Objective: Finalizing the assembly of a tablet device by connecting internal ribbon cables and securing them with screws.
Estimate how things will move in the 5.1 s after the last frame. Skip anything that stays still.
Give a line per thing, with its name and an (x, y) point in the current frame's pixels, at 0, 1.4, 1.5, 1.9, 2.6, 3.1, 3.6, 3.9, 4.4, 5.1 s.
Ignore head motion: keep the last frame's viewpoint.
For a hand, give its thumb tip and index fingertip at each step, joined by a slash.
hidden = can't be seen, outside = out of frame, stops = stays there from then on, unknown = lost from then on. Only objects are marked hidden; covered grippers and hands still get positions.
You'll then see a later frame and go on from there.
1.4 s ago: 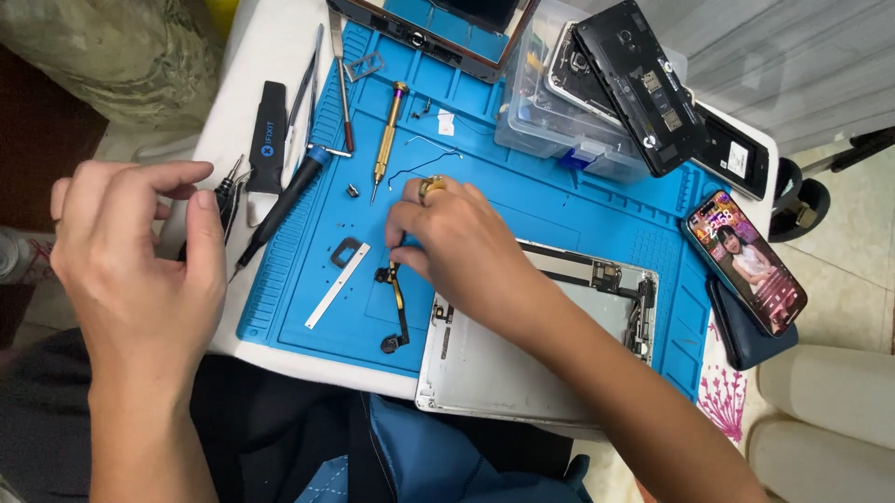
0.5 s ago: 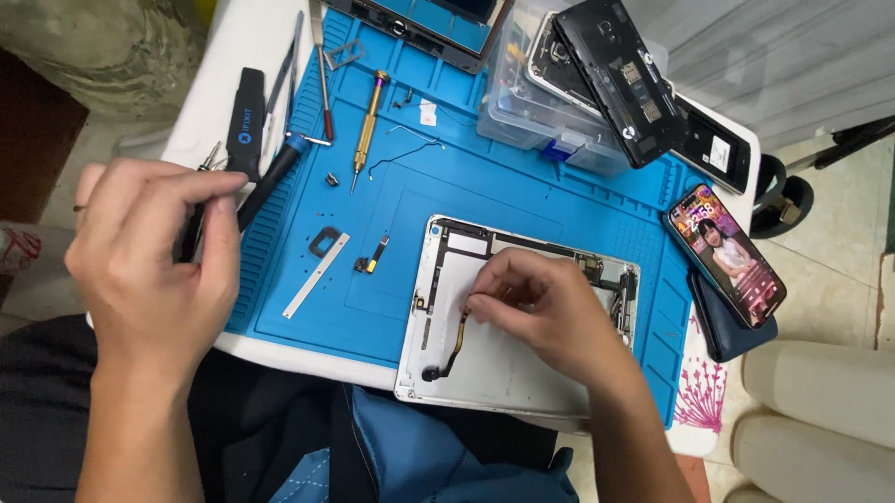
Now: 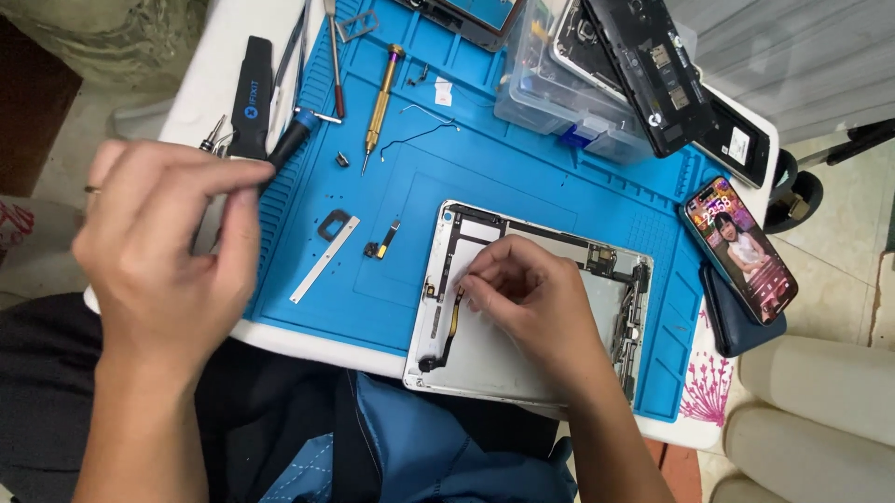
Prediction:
long black and gold ribbon cable with headphone jack: (453, 327) (459, 342) (457, 342) (456, 342) (449, 349) (451, 336) (443, 343) (451, 317) (436, 340) (443, 341)
left hand: (236, 170)/(261, 173) (422, 385)/(403, 356) (418, 385)/(402, 356) (414, 384)/(400, 362) (416, 376)/(385, 370) (413, 384)/(392, 359) (412, 381)/(386, 363) (412, 384)/(387, 365) (414, 386)/(403, 357) (413, 385)/(394, 359)
right hand: (461, 288)/(466, 280) (430, 370)/(434, 343) (429, 369)/(434, 342) (435, 366)/(429, 331) (445, 377)/(424, 330) (439, 374)/(427, 316) (432, 372)/(424, 321) (427, 365)/(423, 335) (432, 367)/(419, 324) (426, 361)/(418, 327)

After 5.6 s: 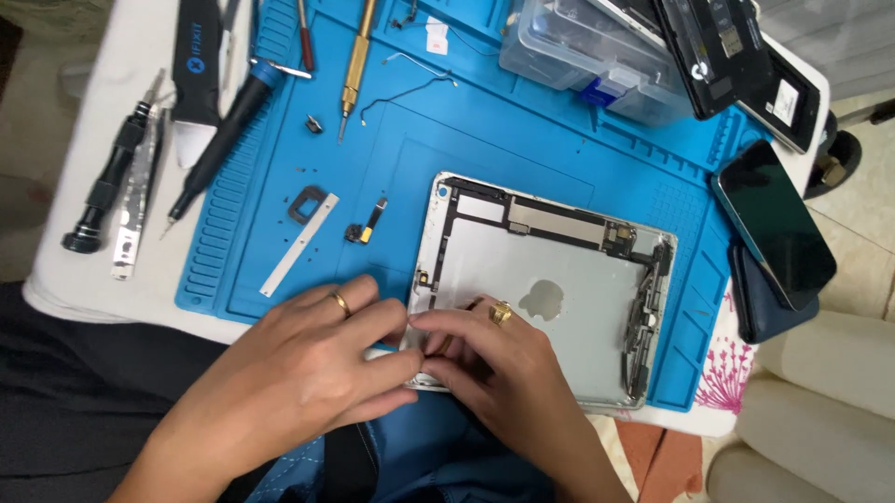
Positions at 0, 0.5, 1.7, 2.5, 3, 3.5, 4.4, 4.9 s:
long black and gold ribbon cable with headphone jack: (438, 344) (441, 341) (444, 330) (439, 325) (444, 321) (452, 316) stops
black precision screwdriver with silver rings: (81, 172) (81, 172) (0, 261) (153, 227) (229, 298) (349, 321) stops
left hand: (408, 383)/(384, 369) (184, 202)/(183, 203) outside (143, 215)/(144, 217) (189, 295)/(189, 277) (331, 321)/(323, 303) stops
right hand: (422, 364)/(412, 327) (431, 370)/(420, 329) (437, 349)/(426, 317) (447, 335)/(442, 289) (427, 337)/(437, 297) (421, 339)/(429, 319) (426, 336)/(434, 332) (425, 336)/(434, 335)

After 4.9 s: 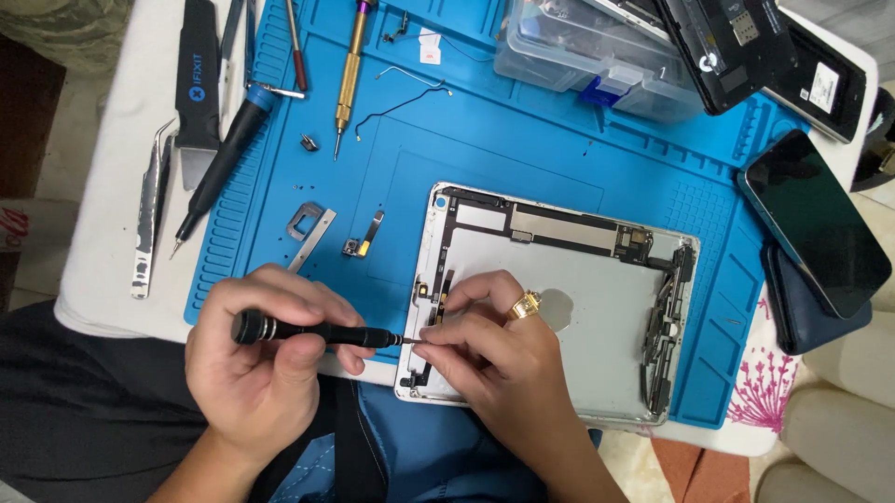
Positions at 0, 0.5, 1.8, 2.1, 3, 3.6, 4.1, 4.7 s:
black precision screwdriver with silver rings: (322, 333) (326, 333) (381, 421) (383, 440) (430, 421) (419, 425) (417, 420) (414, 429)
left hand: (306, 337)/(307, 314) (317, 339)/(312, 316) (361, 481)/(381, 436) (385, 460)/(408, 388) (421, 431)/(458, 442) (427, 444)/(449, 455) (411, 423)/(445, 449) (420, 449)/(447, 460)
right hand: (421, 344)/(429, 343) (419, 343)/(430, 342) (423, 403)/(430, 379) (446, 387)/(428, 375) (450, 390)/(427, 377) (444, 396)/(428, 379) (443, 390)/(427, 377) (438, 400)/(439, 381)

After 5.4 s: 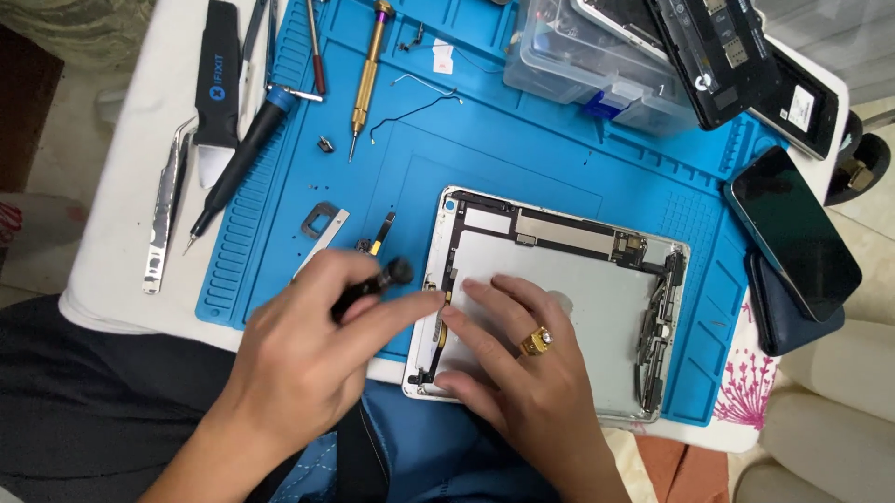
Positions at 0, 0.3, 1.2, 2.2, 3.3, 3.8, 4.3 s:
black precision screwdriver with silver rings: (364, 289) (392, 279) (408, 271) (405, 270) (410, 268) (378, 282) (404, 313)
left hand: (369, 303)/(432, 294) (390, 285)/(445, 275) (408, 279)/(457, 262) (404, 275)/(453, 259) (404, 279)/(437, 267) (391, 284)/(408, 275) (380, 319)/(384, 342)
right hand: (435, 379)/(446, 313) (438, 376)/(445, 315) (441, 357)/(454, 316) (444, 357)/(456, 310) (436, 346)/(446, 292) (419, 329)/(429, 275) (446, 289)/(439, 270)

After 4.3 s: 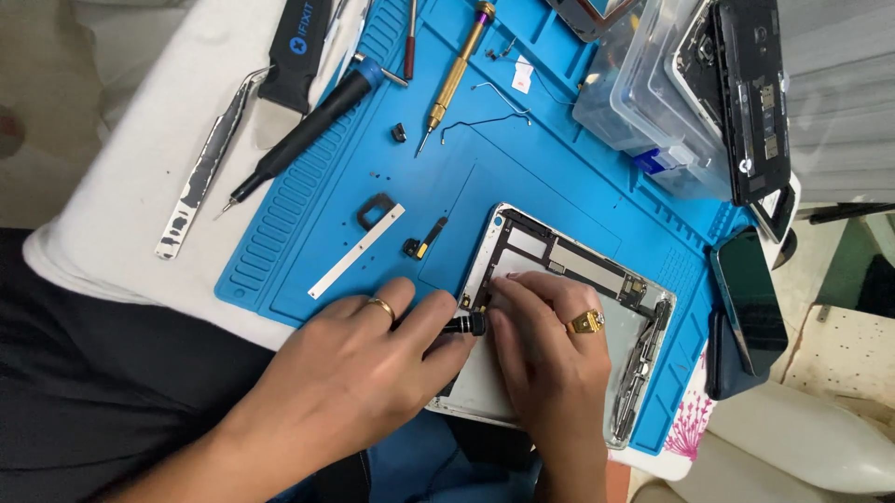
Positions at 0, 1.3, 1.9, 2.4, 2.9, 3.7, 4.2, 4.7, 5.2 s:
long black and gold ribbon cable with headphone jack: (482, 298) (481, 307) (481, 305) (478, 356) stops
black precision screwdriver with silver rings: (459, 324) (452, 327) (452, 323) (453, 322) (453, 325) (453, 328) (453, 325) (450, 326) (431, 324)
left hand: (433, 326)/(432, 350) (407, 334)/(442, 348) (417, 336)/(441, 344) (430, 334)/(447, 338) (434, 331)/(444, 342) (433, 328)/(431, 352) (428, 326)/(432, 349) (425, 322)/(444, 342) (474, 323)/(435, 350)
right hand: (499, 305)/(495, 285) (499, 292)/(492, 292) (494, 287)/(497, 286) (484, 324)/(489, 288) (487, 324)/(491, 289) (487, 329)/(491, 290) (512, 311)/(498, 283) (520, 313)/(499, 287) (482, 334)/(495, 295)

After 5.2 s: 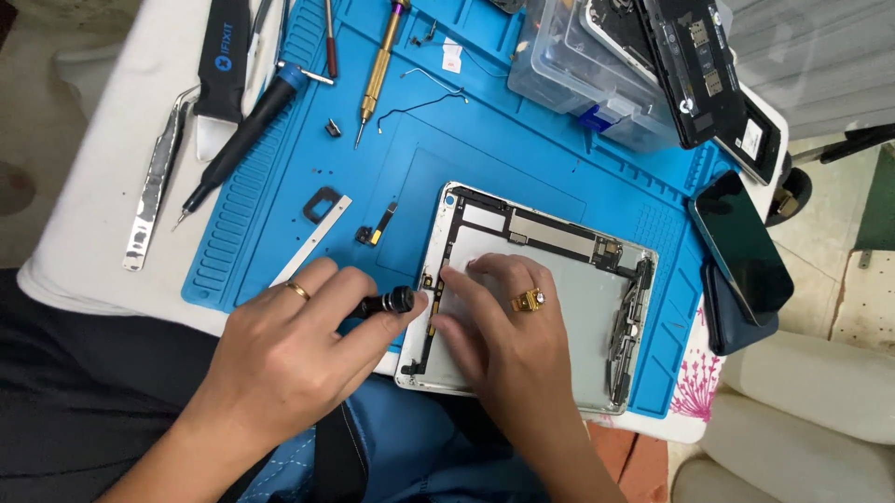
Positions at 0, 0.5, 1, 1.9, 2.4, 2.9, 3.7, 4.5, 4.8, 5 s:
black precision screwdriver with silver rings: (375, 303) (353, 293) (109, 253) (331, 188) (395, 233) (366, 209) (363, 211) (401, 249) stops
small camera module with short yellow flex cable: (375, 231) (375, 231) (375, 231) (376, 233) (435, 285) (440, 286) (432, 285) (438, 280) stops
left hand: (416, 297)/(384, 328) (395, 284)/(398, 300) (169, 256)/(243, 242) (364, 254)/(362, 220) (413, 300)/(414, 275) (404, 287)/(399, 253) (396, 271)/(389, 249) (393, 287)/(416, 298) (390, 291)/(418, 297) (386, 288)/(425, 291)
right hand: (439, 311)/(446, 272) (421, 342)/(449, 272) (436, 347)/(465, 271) (467, 299)/(466, 256) (476, 285)/(471, 270) (454, 277)/(459, 293) (443, 274)/(454, 295) (440, 281)/(447, 283) (444, 282)/(457, 265) (458, 290)/(457, 259)

